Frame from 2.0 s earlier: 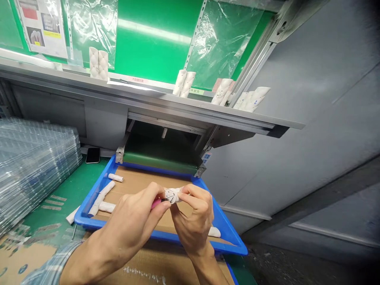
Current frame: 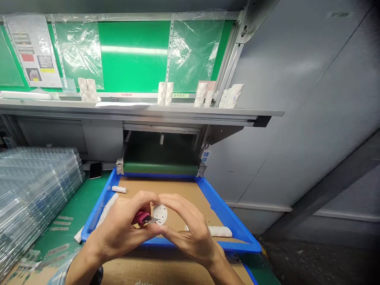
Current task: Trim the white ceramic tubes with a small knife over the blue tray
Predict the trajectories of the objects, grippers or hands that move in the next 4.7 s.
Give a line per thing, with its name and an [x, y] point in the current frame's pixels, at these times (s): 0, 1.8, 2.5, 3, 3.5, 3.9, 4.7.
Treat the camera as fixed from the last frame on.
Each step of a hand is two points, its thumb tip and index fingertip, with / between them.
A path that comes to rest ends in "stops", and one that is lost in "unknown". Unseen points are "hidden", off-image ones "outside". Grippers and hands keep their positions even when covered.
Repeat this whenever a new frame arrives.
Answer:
white ceramic tube: [159, 214] outside hidden hidden hidden hidden hidden
white ceramic tube: [119, 189] [119, 189] [119, 184] [137, 192] [163, 189] [168, 190] [168, 199]
small pink knife: [142, 218] hidden hidden [125, 242] [144, 200] stops
left hand: [162, 222]/[158, 205] outside unknown
right hand: [157, 221]/[155, 203] [143, 218]/[143, 208] [113, 190]/[115, 186] [144, 213]/[134, 205] [185, 194]/[173, 185] [181, 188]/[170, 190] [178, 188]/[165, 178]

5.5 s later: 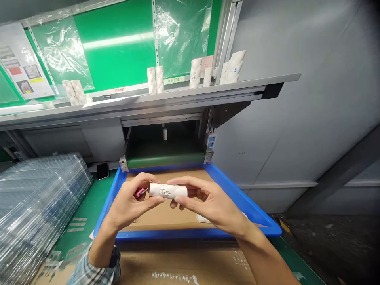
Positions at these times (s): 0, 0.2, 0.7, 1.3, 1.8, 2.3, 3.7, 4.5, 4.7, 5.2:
small pink knife: [140, 192] [139, 193] [138, 194] [136, 195] [136, 199] [136, 196] [109, 204] [109, 204] [111, 202] [142, 193]
left hand: [164, 197]/[158, 187] [160, 196]/[157, 187] [159, 197]/[158, 187] [158, 194]/[162, 180] [159, 195]/[163, 182] [158, 193]/[162, 182] [163, 193]/[156, 177] [164, 195]/[157, 178] [164, 194]/[159, 178] [159, 190]/[161, 182]
right hand: [174, 197]/[167, 186] [174, 198]/[166, 186] [174, 196]/[166, 179] [177, 194]/[165, 180] [180, 194]/[166, 181] [183, 195]/[165, 180] [175, 191]/[168, 183] [176, 193]/[168, 185] [176, 193]/[169, 184] [176, 194]/[170, 171]

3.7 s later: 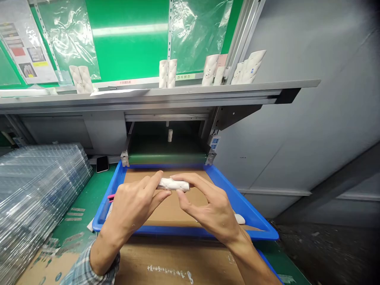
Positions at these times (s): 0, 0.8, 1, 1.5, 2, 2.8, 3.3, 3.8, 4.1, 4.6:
small pink knife: [112, 197] [112, 197] [114, 195] [145, 188] [142, 188] [156, 187] [159, 188] [162, 194] [157, 193] [153, 197]
left hand: [167, 190]/[160, 174] [169, 192]/[162, 174] [169, 191]/[164, 174] [164, 187]/[165, 179] [162, 187]/[164, 178] [168, 191]/[156, 193] [171, 194]/[154, 195] [172, 195]/[163, 194] [166, 190]/[168, 178] [173, 196]/[166, 184]
right hand: [180, 189]/[174, 180] [181, 191]/[174, 182] [181, 191]/[175, 181] [181, 192]/[177, 168] [180, 190]/[178, 165] [174, 192]/[167, 177] [175, 193]/[167, 181] [175, 193]/[169, 181] [173, 192]/[169, 178] [168, 197]/[164, 181]

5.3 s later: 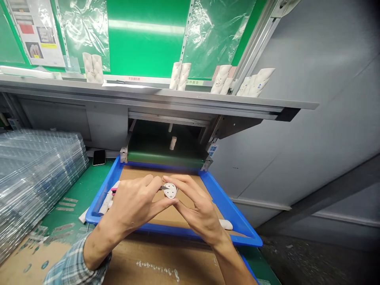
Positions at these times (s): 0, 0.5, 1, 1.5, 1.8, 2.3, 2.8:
white ceramic tube: [170, 191] [174, 187] stops
small pink knife: [161, 188] [163, 185] [118, 189] [117, 191] [116, 191] [162, 185] [163, 187]
left hand: [176, 196]/[156, 192] [170, 191]/[165, 188] [165, 188]/[175, 175] [164, 188]/[174, 177] [163, 187]/[172, 178] [166, 187]/[162, 184] [164, 190]/[162, 191]
right hand: [170, 194]/[163, 178] [171, 193]/[169, 178] [174, 188]/[175, 177] [176, 187]/[176, 178] [175, 187]/[173, 178] [176, 186]/[174, 178] [178, 184]/[175, 180]

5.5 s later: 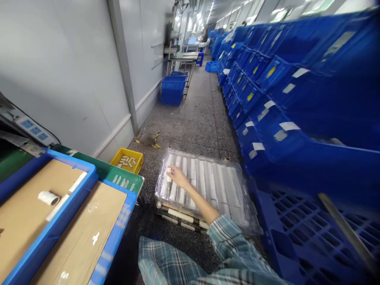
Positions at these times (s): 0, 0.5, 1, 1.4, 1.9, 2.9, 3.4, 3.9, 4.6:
white ceramic tube: [49, 198] [49, 198] [46, 199] outside outside outside outside outside outside
right hand: [166, 169]/[167, 166] [167, 144]/[169, 142] unknown

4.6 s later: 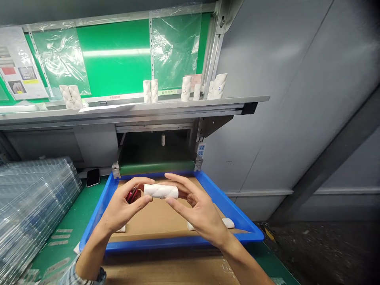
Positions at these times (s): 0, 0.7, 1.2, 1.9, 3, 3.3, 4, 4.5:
white ceramic tube: [161, 191] [164, 196] [164, 196] [161, 195] [158, 193] [162, 193] [160, 204] [159, 201]
small pink knife: [133, 195] [131, 200] [132, 200] [134, 198] [144, 198] [146, 191] [150, 202] [149, 206]
left hand: [152, 195]/[152, 185] [153, 199]/[156, 190] [151, 198]/[156, 192] [153, 199]/[156, 188] [159, 198]/[155, 189] [143, 189]/[145, 200] [165, 209]/[146, 209] [163, 207]/[149, 212]
right hand: [166, 197]/[164, 177] [181, 180]/[167, 177] [186, 182]/[183, 159] [173, 187]/[158, 188] [161, 199]/[156, 187] [164, 198]/[159, 186] [165, 207]/[151, 197] [165, 207]/[151, 194]

